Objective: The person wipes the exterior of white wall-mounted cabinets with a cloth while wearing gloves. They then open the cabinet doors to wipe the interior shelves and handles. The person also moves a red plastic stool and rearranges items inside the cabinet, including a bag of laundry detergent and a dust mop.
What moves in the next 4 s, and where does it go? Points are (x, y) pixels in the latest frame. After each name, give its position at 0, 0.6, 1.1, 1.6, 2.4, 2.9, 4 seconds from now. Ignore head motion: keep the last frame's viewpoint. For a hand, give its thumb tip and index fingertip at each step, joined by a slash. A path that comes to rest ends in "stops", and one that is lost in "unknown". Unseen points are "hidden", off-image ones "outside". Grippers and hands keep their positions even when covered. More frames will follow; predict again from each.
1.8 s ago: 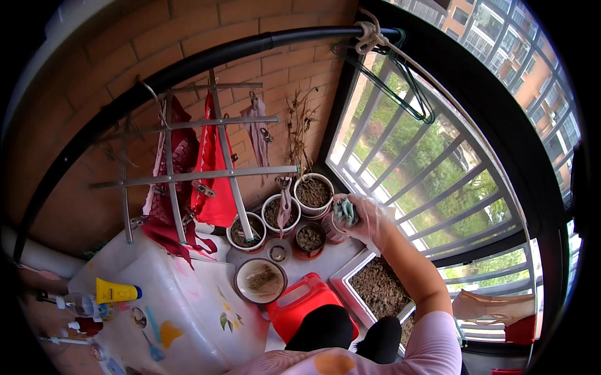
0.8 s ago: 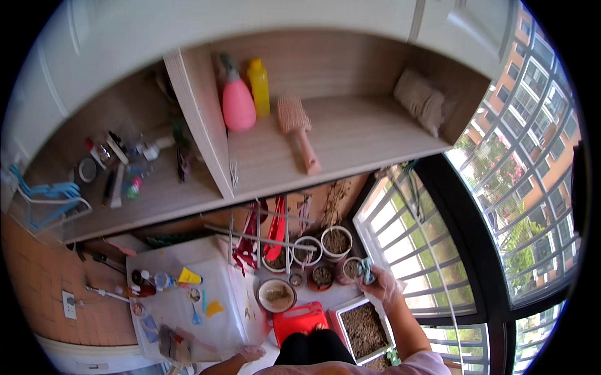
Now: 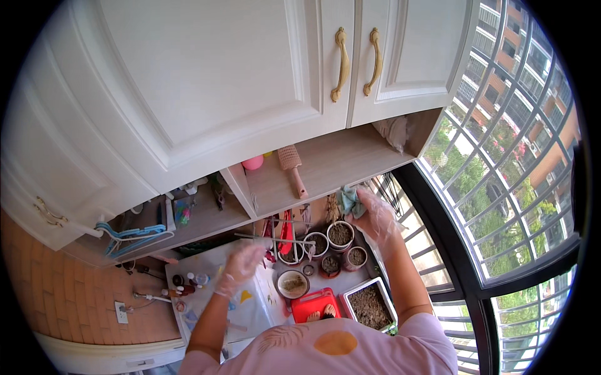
green cleaning cloth: (350, 201) (287, 101) (235, 165) (241, 226) (259, 229) (182, 50) (373, 85)
left hand: (261, 254)/(263, 247) (240, 197)/(240, 184) (242, 227)/(214, 189) (247, 239)/(216, 205) (253, 257)/(230, 231) (225, 278)/(211, 254) (257, 265)/(257, 254)
right hand: (360, 191)/(351, 189) (291, 110)/(293, 90) (240, 152)/(227, 145) (265, 219)/(248, 213) (248, 227)/(245, 207) (201, 51)/(182, 41) (373, 80)/(370, 67)

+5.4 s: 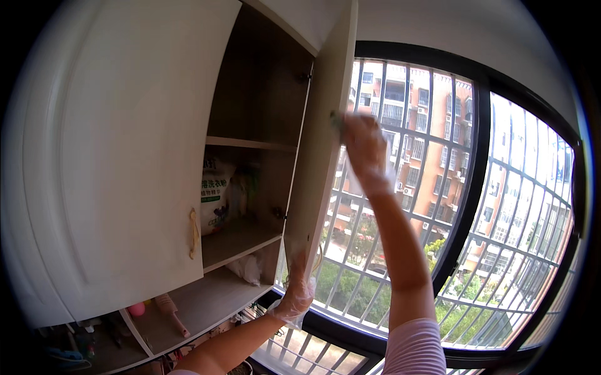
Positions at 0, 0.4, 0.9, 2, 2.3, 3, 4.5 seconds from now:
green cleaning cloth: (338, 124) (331, 106) (337, 36) hidden hidden (257, 293) (323, 295)
white cabinet door with gold handle: (319, 150) (309, 146) (303, 148) (303, 167) (296, 212) (281, 233) (315, 248)
left hand: (312, 279)/(311, 253) (301, 276)/(300, 253) (300, 278)/(297, 254) (294, 289)/(291, 255) (279, 258)/(285, 252) (249, 240)/(259, 243) (333, 232)/(330, 220)
right hand: (349, 128)/(345, 119) (331, 116)/(326, 106) (334, 40)/(335, 37) (336, 57)/(329, 53) (315, 165)/(311, 161) (258, 307)/(253, 300) (314, 300)/(327, 291)

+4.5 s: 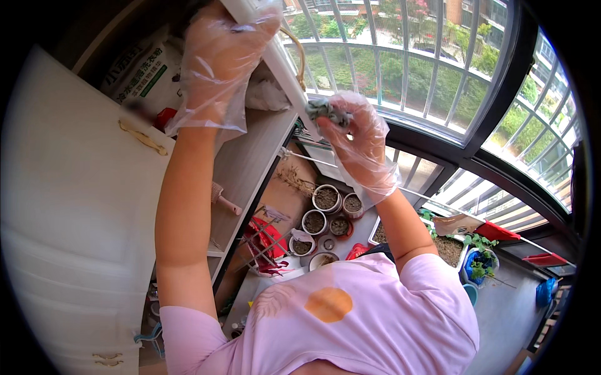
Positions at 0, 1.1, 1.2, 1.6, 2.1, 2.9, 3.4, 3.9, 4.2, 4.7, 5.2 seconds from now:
green cleaning cloth: (328, 113) (339, 151) (325, 137) (235, 141) (209, 110) hidden hidden hidden hidden (51, 110) (134, 159)
white cabinet door with gold handle: (272, 47) (268, 54) (246, 56) (195, 55) (176, 36) outside outside outside outside outside (136, 5)
left hand: (272, 9)/outside (258, 18)/(232, 17) (230, 33)/(204, 28) (143, 98)/(149, 92) (140, 126)/(150, 123) (167, 105)/(170, 107) (174, 106)/(175, 104) (175, 101)/(178, 101) (179, 100)/(177, 104) (176, 101)/(178, 108) (179, 101)/(176, 97)
right hand: (317, 125)/(329, 104) (330, 146)/(334, 137) (324, 136)/(326, 127) (239, 146)/(236, 133) (216, 113)/(213, 105) unknown

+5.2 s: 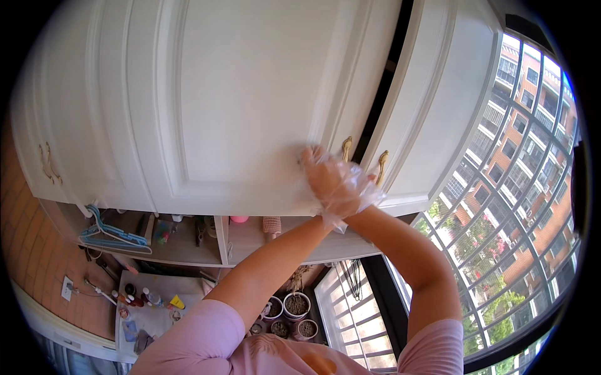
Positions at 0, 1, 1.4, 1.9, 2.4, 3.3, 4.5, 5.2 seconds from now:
green cleaning cloth: (306, 157) outside outside (296, 34) (288, 107) (272, 184) outside outside
white cabinet door with gold handle: (439, 98) (442, 80) (449, 81) (443, 79) (443, 89) (429, 105) (425, 86) (421, 87)
left hand: (375, 181)/(369, 170) (361, 178)/(356, 178) (365, 181)/(360, 180) (365, 177)/(357, 175) (365, 186)/(363, 174) (359, 180)/(352, 167) (357, 179)/(346, 173) (352, 181)/(344, 174)
right hand: (314, 163)/(314, 160) (350, 1)/outside outside (311, 53)/(301, 36) (305, 123)/(296, 107) (299, 189)/(292, 172) outside outside

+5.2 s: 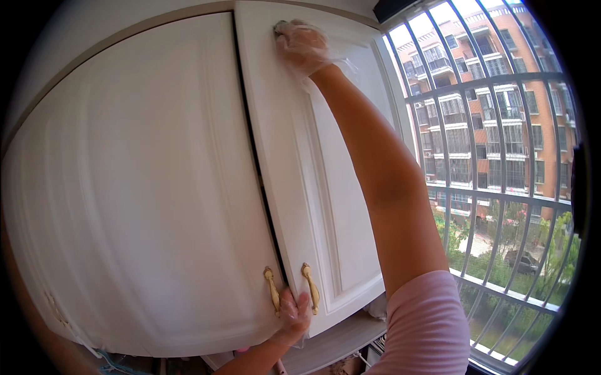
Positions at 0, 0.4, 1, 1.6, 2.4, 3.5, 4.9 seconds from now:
green cleaning cloth: (282, 29) (298, 28) (337, 32) (370, 46) (402, 185) (391, 238) (409, 74)
white cabinet door with gold handle: (333, 164) (331, 166) (326, 164) (330, 161) (336, 184) (338, 188) (340, 165)
left hand: (306, 294)/(300, 288) (306, 295)/(300, 288) (298, 300)/(291, 292) (301, 298)/(295, 291) (288, 297)/(277, 287) (289, 293)/(278, 288) (296, 297)/(288, 293)
right hand: (283, 36)/(279, 27) (297, 32)/(293, 26) (343, 37)/(338, 29) (370, 51)/(368, 43) (404, 196)/(403, 188) (395, 242)/(396, 231) (410, 78)/(407, 72)

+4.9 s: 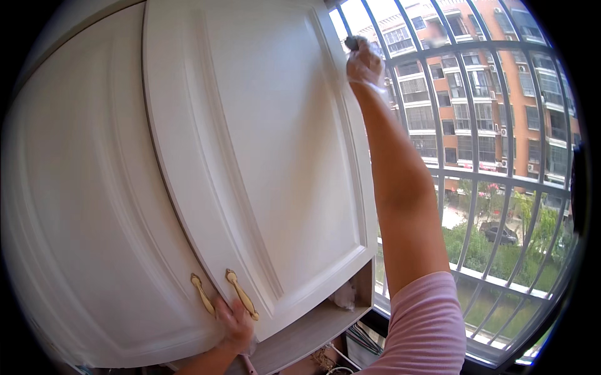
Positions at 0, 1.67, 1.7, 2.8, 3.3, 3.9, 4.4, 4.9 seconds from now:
green cleaning cloth: (352, 43) (351, 168) (342, 143) (336, 225) (297, 43) (298, 142) (293, 168) (246, 45)
right hand: (354, 47)/(350, 41) (357, 174)/(359, 166) (347, 151)/(348, 142) (342, 234)/(337, 226) (304, 46)/(307, 38) (312, 148)/(304, 141) (304, 176)/(304, 162) (254, 51)/(253, 40)

